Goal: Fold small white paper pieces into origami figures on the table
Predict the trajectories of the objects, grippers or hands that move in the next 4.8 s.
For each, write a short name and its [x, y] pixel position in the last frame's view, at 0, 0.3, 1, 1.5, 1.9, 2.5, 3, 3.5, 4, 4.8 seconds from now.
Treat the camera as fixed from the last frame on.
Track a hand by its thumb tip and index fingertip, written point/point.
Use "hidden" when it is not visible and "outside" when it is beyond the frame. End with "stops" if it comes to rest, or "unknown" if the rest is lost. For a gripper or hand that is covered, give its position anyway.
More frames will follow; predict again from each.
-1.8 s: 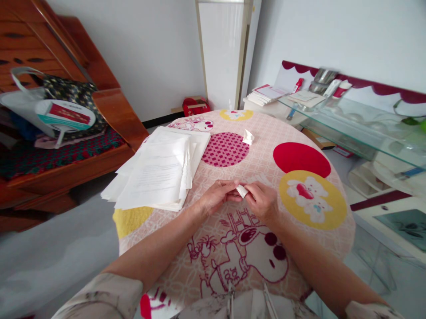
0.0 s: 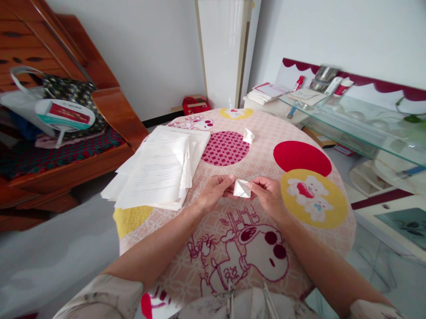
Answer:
left hand: [240, 177]/[244, 188] [245, 185]/[243, 190] [244, 185]/[238, 193] [241, 184]/[237, 191] [244, 183]/[237, 191] [240, 181]/[234, 190] [236, 189]/[242, 189] [241, 201]/[242, 204] [238, 193]/[239, 198] [235, 188]/[232, 195]
right hand: [247, 183]/[248, 190] [248, 182]/[249, 189] [245, 183]/[246, 189] [238, 191]/[240, 198] [242, 190]/[247, 200] [238, 194]/[245, 203] [234, 195]/[242, 201] [249, 195]/[244, 198] unknown

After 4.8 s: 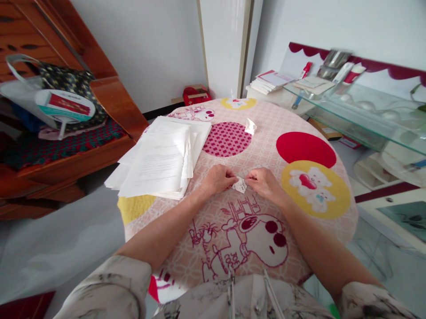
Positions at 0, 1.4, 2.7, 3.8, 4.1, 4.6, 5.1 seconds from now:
small folded white paper origami: [240, 185] [240, 185] [237, 186] [243, 180] [244, 177] [246, 181] [241, 169]
left hand: [236, 179]/[233, 186] [235, 178]/[233, 182] [231, 180]/[231, 181] [237, 181]/[237, 176] [244, 181]/[238, 186] [248, 182]/[244, 183] [241, 173]/[235, 173]
right hand: [246, 180]/[248, 186] [249, 180]/[249, 183] [242, 183]/[239, 184] [243, 174]/[248, 183] [245, 172]/[247, 179] [245, 175]/[249, 184] [242, 177]/[243, 180]

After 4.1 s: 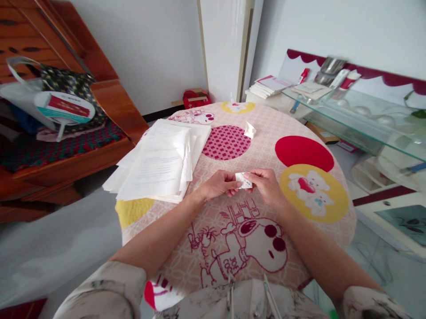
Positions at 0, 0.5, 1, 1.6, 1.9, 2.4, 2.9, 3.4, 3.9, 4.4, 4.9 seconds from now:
small folded white paper origami: [244, 181] [245, 185] [241, 172] [239, 180] [239, 188] stops
left hand: [243, 185]/[238, 190] [248, 186]/[243, 187] [240, 177]/[235, 176] [228, 180]/[234, 182] [232, 189]/[231, 193] [231, 188]/[232, 191] [232, 186]/[228, 189] [233, 183]/[229, 187] [233, 184]/[229, 188] [232, 184]/[229, 186] [235, 185]/[238, 189]
right hand: [244, 175]/[246, 183] [245, 178]/[249, 187] [241, 180]/[243, 183] [247, 180]/[242, 187] [247, 192]/[244, 196] [245, 191]/[246, 199] [245, 189]/[248, 196] [245, 188]/[248, 195] [245, 187]/[250, 195] [246, 187]/[248, 193] [244, 189]/[249, 192]

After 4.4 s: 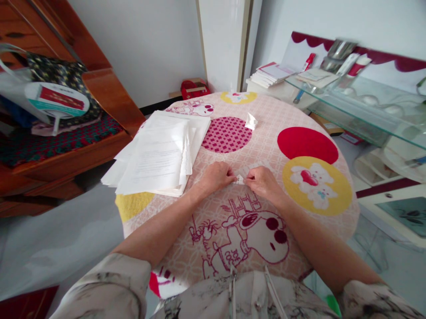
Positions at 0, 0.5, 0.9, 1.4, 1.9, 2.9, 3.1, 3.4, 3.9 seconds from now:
small folded white paper origami: [240, 180] [241, 180] [242, 181] [239, 180] [242, 177] [246, 174] [245, 178] [240, 173] [241, 176]
left hand: [233, 178]/[230, 180] [235, 178]/[239, 183] [235, 178]/[238, 182] [233, 178]/[237, 176] [238, 167]/[238, 171] [244, 173]/[237, 179] [247, 184]/[239, 187] [246, 179]/[237, 183] [247, 181]/[239, 186]
right hand: [247, 181]/[249, 186] [245, 182]/[250, 185] [250, 181]/[251, 183] [244, 182]/[244, 182] [244, 176]/[248, 182] [247, 173]/[253, 178] [244, 177]/[249, 182] [243, 180]/[249, 186] [244, 183]/[251, 188]

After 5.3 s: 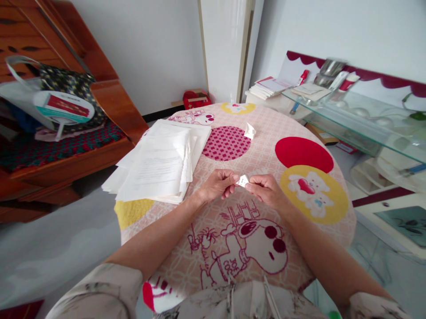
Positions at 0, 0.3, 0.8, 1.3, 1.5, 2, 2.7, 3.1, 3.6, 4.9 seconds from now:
small folded white paper origami: [242, 181] [241, 179] [240, 179] [241, 179] [239, 179] [240, 185] [240, 187] [240, 188] [239, 188] [236, 188]
left hand: [242, 177]/[234, 187] [240, 172]/[237, 182] [239, 175]/[238, 178] [240, 177]/[238, 176] [240, 177]/[238, 176] [241, 189]/[243, 175] [234, 188]/[237, 186] [237, 186]/[237, 186] [235, 185]/[235, 187] [232, 189]/[230, 190]
right hand: [246, 185]/[256, 194] [244, 184]/[256, 193] [241, 186]/[252, 194] [240, 186]/[245, 187] [246, 180]/[245, 180] [246, 182]/[243, 186] [245, 184]/[242, 189] [245, 184]/[240, 187] [243, 182]/[244, 190] [245, 186]/[241, 187]

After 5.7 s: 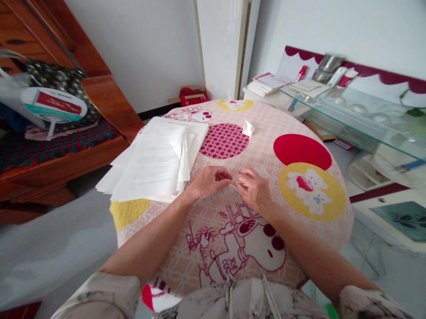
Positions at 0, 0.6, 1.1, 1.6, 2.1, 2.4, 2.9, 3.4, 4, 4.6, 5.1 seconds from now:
small folded white paper origami: [234, 185] [235, 179] [235, 182] [238, 182] [239, 182] [239, 183] [240, 183] [240, 187] [237, 185] [247, 160] [263, 125]
left hand: [229, 182]/[231, 183] [226, 181]/[231, 179] [227, 184]/[235, 177] [231, 183]/[238, 183] [229, 181]/[231, 184] [229, 182]/[231, 185] [231, 182]/[231, 188] [233, 185]/[235, 189] [225, 167]/[228, 166] [223, 172]/[227, 171] [222, 172]/[226, 172]
right hand: [239, 182]/[237, 187] [239, 182]/[236, 187] [242, 181]/[239, 186] [236, 184]/[235, 175] [243, 182]/[243, 175] [243, 181]/[242, 172] [249, 179]/[249, 184] [247, 181]/[256, 189] [252, 181]/[242, 180] [259, 165]/[255, 168] [272, 130]/[266, 131]

